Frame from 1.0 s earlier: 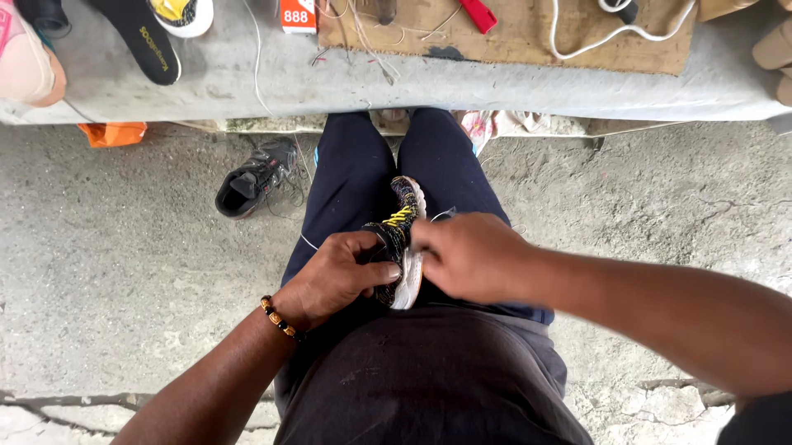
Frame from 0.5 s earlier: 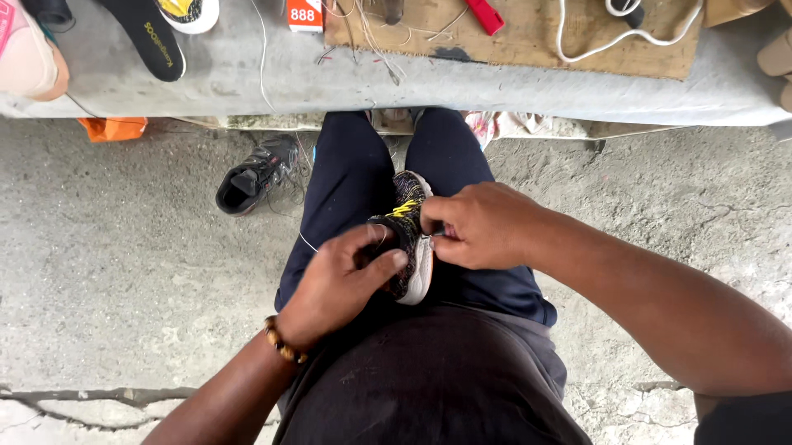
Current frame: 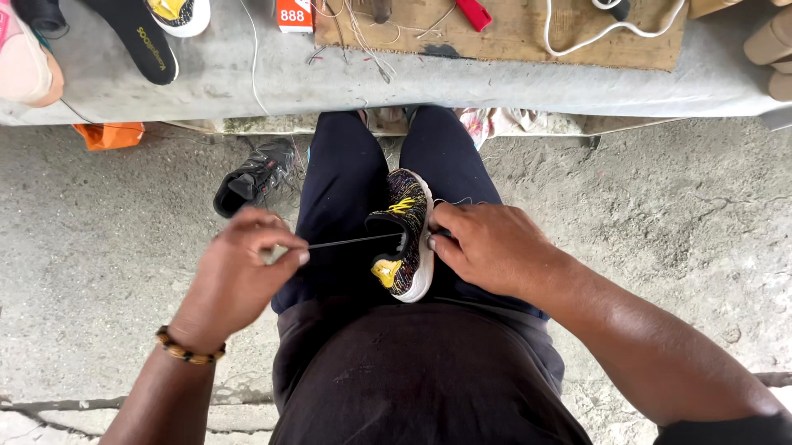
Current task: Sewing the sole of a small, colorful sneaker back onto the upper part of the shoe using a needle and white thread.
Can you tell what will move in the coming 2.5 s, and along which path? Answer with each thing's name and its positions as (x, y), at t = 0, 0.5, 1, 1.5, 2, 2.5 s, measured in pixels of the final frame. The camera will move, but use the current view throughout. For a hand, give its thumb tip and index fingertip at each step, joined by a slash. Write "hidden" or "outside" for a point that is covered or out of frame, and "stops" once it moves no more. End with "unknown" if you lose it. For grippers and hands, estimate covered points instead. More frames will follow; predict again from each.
black-handled sewing awl needle: (439, 231) (447, 231) (454, 230) (473, 220) (431, 241) (439, 236)
white sewing thread: (353, 241) (309, 219) (309, 220) (442, 229) (333, 225) (366, 226)
left hand: (303, 255)/(305, 253) (380, 240)/(396, 232) (379, 242)/(395, 234) (397, 247)/(387, 225) (261, 218)/(276, 191) (362, 251)/(360, 211)
right hand: (434, 239)/(440, 230) (424, 238)/(435, 231) (421, 234)/(458, 231) (472, 224)/(457, 229) (403, 263)/(426, 239) (441, 232)/(435, 221)

